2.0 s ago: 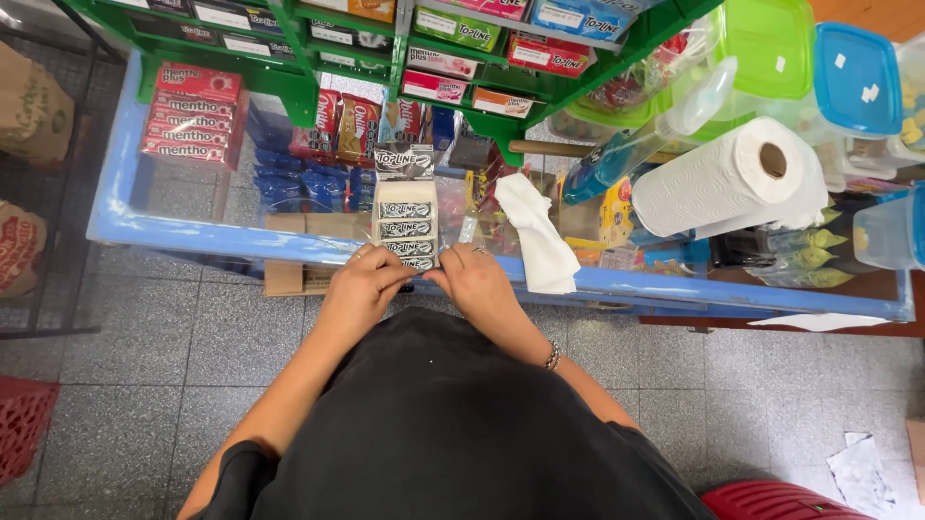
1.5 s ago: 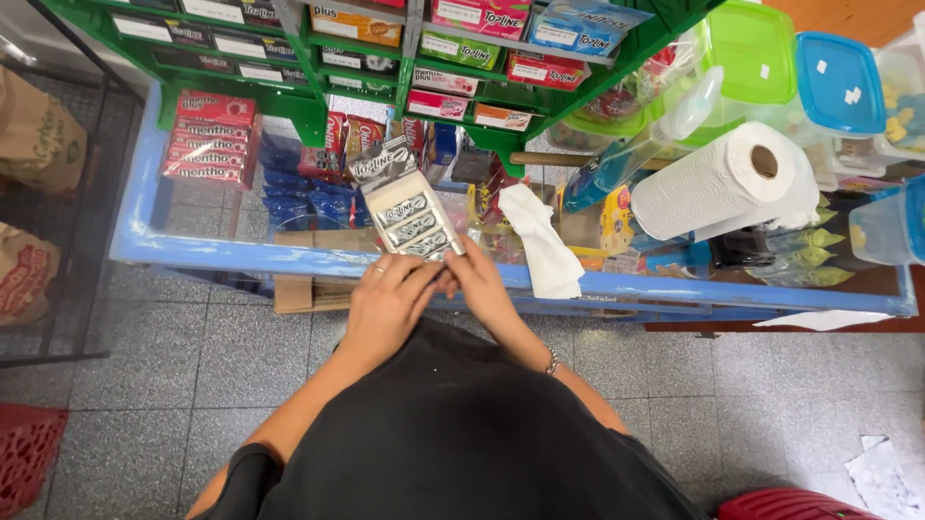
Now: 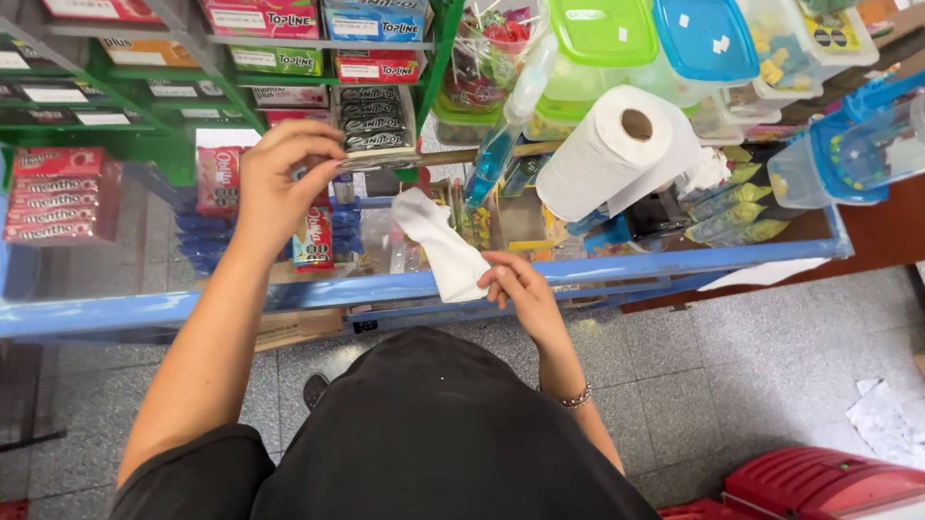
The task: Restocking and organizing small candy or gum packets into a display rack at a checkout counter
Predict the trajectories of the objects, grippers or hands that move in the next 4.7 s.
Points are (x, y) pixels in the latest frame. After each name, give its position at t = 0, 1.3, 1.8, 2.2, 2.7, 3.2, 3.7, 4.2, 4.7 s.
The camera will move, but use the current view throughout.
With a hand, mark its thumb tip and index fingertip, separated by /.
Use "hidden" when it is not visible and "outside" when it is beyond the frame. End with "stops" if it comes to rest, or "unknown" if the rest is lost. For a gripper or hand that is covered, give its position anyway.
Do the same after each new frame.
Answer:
black Topline gum box: (373, 124) (380, 100) stops
red Topline gum box: (377, 68) (382, 67) (387, 76) (385, 208) (303, 267) (245, 197) (246, 178) (193, 238) (161, 236)
folded white paper towel: (442, 247) (442, 247) (442, 247) (442, 247) (442, 247) (442, 247) (442, 247) (425, 227) (442, 247)
left hand: (341, 160)/(343, 152) (366, 70)/(347, 58) (374, 84)/(364, 85) (346, 274)/(349, 272) (234, 283)/(264, 271) (192, 197)/(188, 199) (227, 194)/(227, 192) (149, 207)/(144, 204) (197, 251)/(195, 233)
right hand: (499, 267)/(484, 253) (508, 278)/(491, 267) (495, 287)/(477, 282) (464, 275)/(443, 255) (327, 272)/(320, 246) (345, 252)/(363, 218) (398, 263)/(393, 240) (395, 250)/(407, 210) (439, 239)/(441, 219)

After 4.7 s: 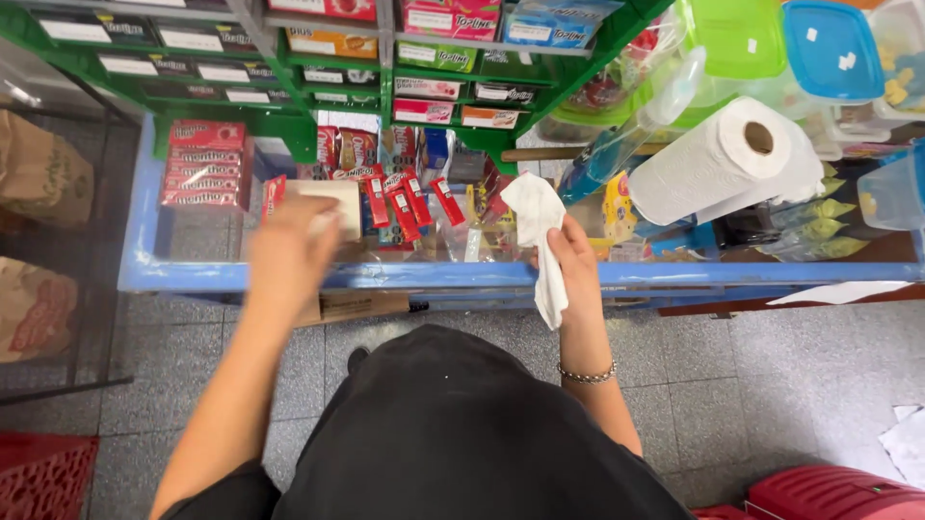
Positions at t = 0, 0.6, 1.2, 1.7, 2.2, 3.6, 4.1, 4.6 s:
red Topline gum box: (315, 209) (318, 214) (318, 214) (318, 214) (318, 214) (502, 249) (596, 264) (595, 261)
folded white paper towel: (541, 238) (548, 274) (463, 275) (523, 240) (521, 216) (527, 227) stops
red Topline gum packet: (403, 215) (423, 246) (431, 259) (438, 257) (418, 238) stops
left hand: (338, 225)/(338, 209) (435, 291)/(429, 267) (432, 261)/(429, 262) (409, 254)/(405, 249) (326, 255)/(314, 212) (476, 319)/(471, 285) (616, 307)/(589, 232) (616, 311)/(612, 275)
right hand: (551, 231)/(551, 212) (555, 263)/(554, 242) (476, 288)/(486, 276) (528, 235)/(522, 213) (496, 253)/(498, 229) (471, 309)/(530, 241) (616, 299)/(614, 249) (664, 292)/(658, 276)

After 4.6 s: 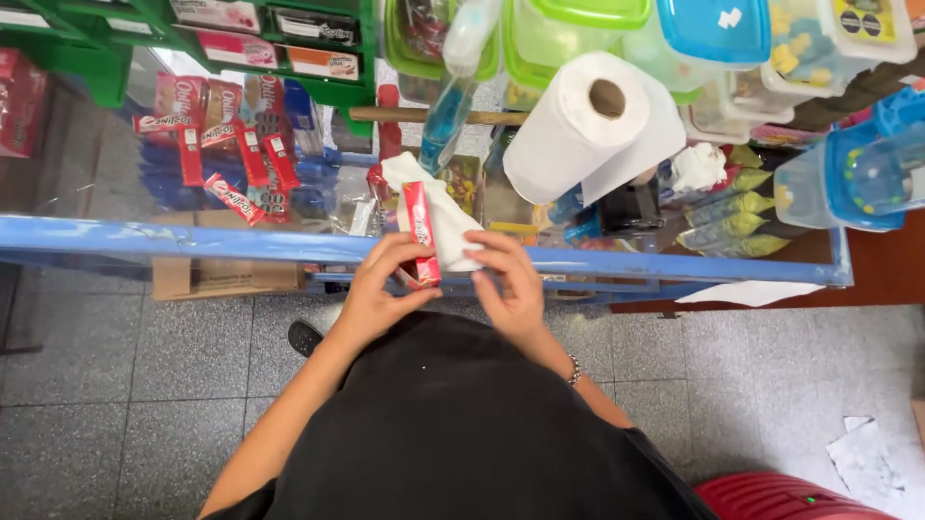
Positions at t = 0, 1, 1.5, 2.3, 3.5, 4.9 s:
red Topline gum box: (418, 234) (465, 232) (452, 228) (449, 224) (440, 222) (437, 223)
left hand: (442, 294)/(434, 251) (489, 284)/(486, 259) (476, 279)/(472, 253) (473, 277)/(469, 251) (472, 270)/(466, 244) (471, 274)/(465, 243)
right hand: (477, 272)/(468, 252) (642, 205)/(639, 211) (656, 199)/(656, 192) (642, 207)/(646, 226) (486, 265)/(514, 216) (470, 267)/(475, 249)

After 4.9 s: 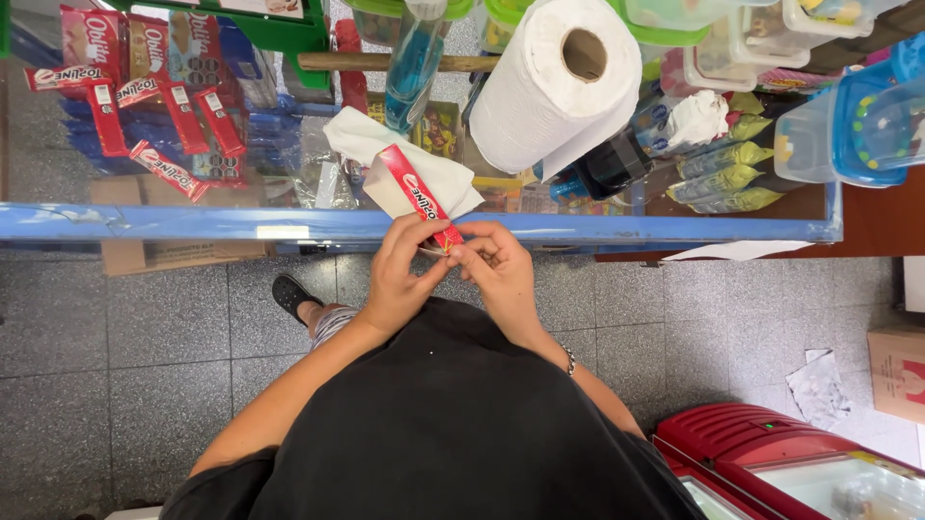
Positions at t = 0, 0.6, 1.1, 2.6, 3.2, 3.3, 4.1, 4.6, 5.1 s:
left hand: (452, 254)/(444, 222) (449, 249)/(442, 218) (444, 246)/(439, 211) stops
right hand: (451, 248)/(456, 226) (478, 228)/(483, 220) (459, 241)/(436, 225) (653, 148)/(653, 170) (637, 176)/(649, 198) (632, 179)/(642, 198) (631, 180)/(642, 189) (547, 231)/(551, 226) (457, 236)/(481, 183)

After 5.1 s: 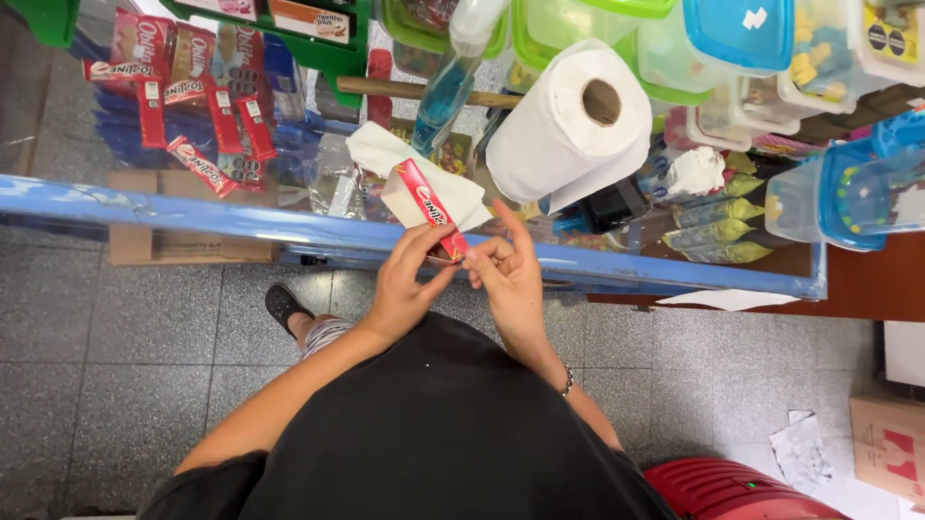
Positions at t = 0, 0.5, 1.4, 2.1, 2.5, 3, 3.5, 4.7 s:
left hand: (455, 266)/(449, 227) (454, 265)/(451, 225) (453, 263)/(450, 222) (453, 262)/(454, 218) (451, 262)/(449, 207) (453, 264)/(453, 209) (451, 263)/(447, 216) (452, 266)/(450, 216)
right hand: (468, 251)/(495, 205) (467, 251)/(485, 211) (453, 258)/(465, 225) (455, 257)/(459, 236) (463, 267)/(447, 239) (472, 247)/(459, 217) (648, 204)/(644, 195) (631, 216)/(638, 238)

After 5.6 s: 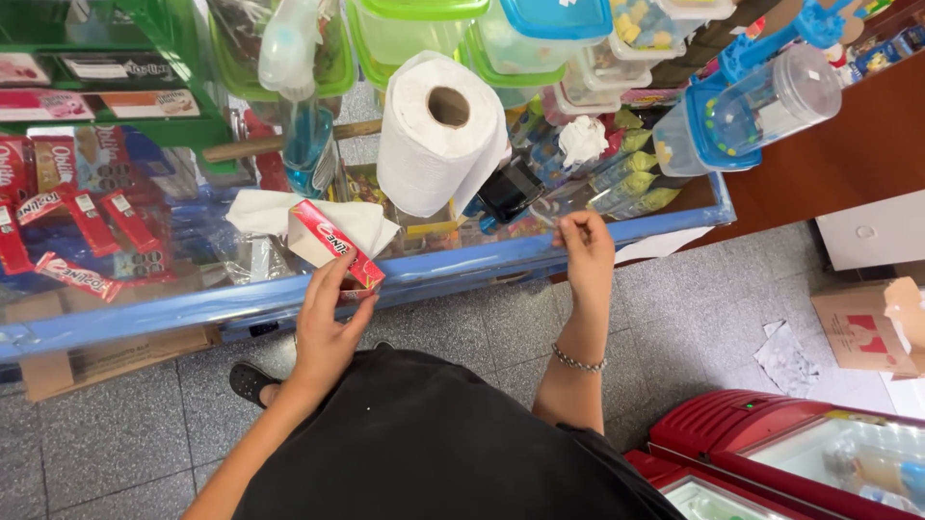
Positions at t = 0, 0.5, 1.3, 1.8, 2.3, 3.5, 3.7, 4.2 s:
red Topline gum box: (332, 247) (340, 247) (340, 248) (339, 246) (342, 245) (328, 245) (333, 247) (359, 317)
left hand: (375, 297)/(354, 252) (383, 294)/(361, 249) (382, 292)/(361, 249) (380, 292)/(359, 249) (378, 293)/(359, 247) (375, 292)/(354, 245) (375, 295)/(357, 246) (361, 396)/(400, 375)
right hand: (564, 220)/(563, 224) (438, 269)/(452, 216) (393, 275)/(402, 252) (388, 276)/(393, 259) (395, 279)/(398, 262) (369, 284)/(362, 277) (384, 273)/(384, 271) (411, 308)/(362, 230)

